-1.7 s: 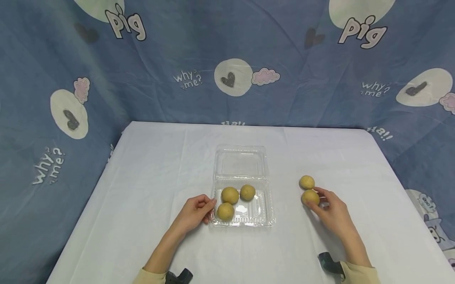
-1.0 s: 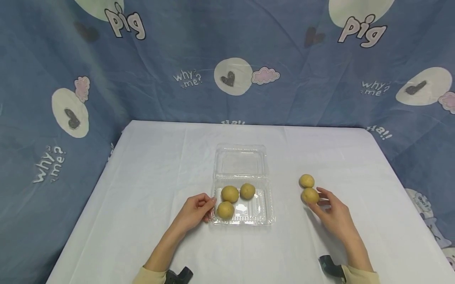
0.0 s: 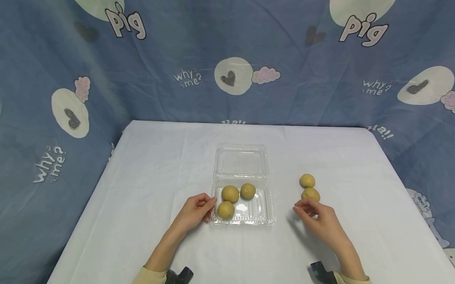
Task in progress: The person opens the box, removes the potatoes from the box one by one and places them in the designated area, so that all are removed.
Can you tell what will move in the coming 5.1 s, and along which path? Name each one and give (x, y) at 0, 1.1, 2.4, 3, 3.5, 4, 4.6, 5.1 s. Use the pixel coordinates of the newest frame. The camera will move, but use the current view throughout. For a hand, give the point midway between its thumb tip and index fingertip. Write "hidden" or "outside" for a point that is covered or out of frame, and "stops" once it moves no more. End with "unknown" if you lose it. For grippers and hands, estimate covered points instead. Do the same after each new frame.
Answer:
small yellow potato: (248, 191) (248, 191) (248, 191) (246, 196) (246, 199) (245, 202) (246, 203) (248, 198)
right hand: (288, 207) (260, 206) (242, 192) (242, 192) (240, 197) (238, 198) (238, 202) (240, 197)

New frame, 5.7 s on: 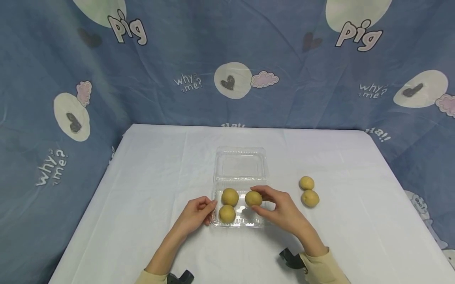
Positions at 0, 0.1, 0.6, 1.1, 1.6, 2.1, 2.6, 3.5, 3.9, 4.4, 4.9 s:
small yellow potato: (254, 199) (255, 199) (261, 202) (263, 202) (268, 202) (275, 204) (280, 205) (286, 212) (290, 214) (295, 214) (301, 216)
right hand: (245, 199) (247, 199) (253, 201) (255, 201) (260, 202) (267, 203) (271, 204) (278, 211) (281, 212) (286, 213) (292, 214)

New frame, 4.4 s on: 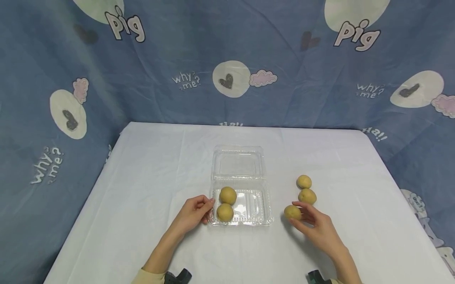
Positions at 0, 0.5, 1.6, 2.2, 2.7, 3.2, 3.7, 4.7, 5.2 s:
small yellow potato: (293, 213) (299, 215) (309, 214) (311, 212) stops
right hand: (284, 212) (290, 213) (301, 212) (304, 210) (307, 209) (309, 207) (295, 218) (258, 214) (229, 213)

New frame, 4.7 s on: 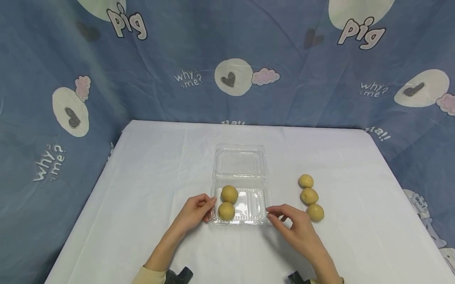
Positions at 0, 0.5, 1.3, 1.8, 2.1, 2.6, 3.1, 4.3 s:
small yellow potato: (226, 211) (226, 211) (226, 211) (225, 212) (226, 211) (229, 209) (231, 208) (239, 210)
right hand: (260, 213) (230, 212) (220, 207) (218, 207) (218, 208) (221, 207) (221, 206) (228, 208)

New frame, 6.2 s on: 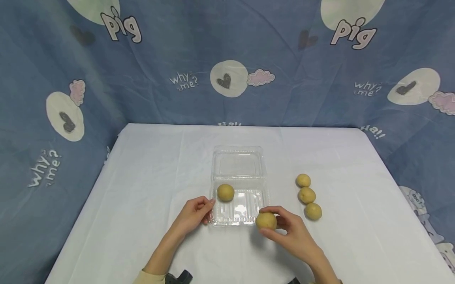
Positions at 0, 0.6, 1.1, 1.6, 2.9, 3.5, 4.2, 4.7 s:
small yellow potato: (266, 222) (279, 230) (293, 233) (309, 238) (333, 219) (332, 212) (326, 205) (324, 203)
right hand: (255, 221) (268, 226) (284, 230) (299, 233) (326, 214) (323, 206) (319, 198) (316, 196)

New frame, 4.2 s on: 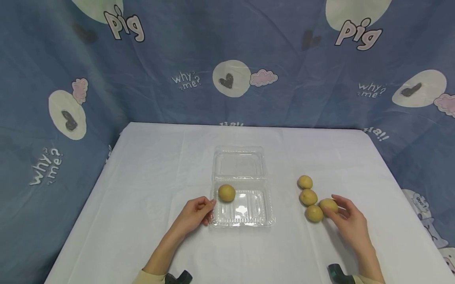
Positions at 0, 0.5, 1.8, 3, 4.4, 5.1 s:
right hand: (321, 200) (318, 198) (330, 215) (304, 226) (269, 211) (240, 203)

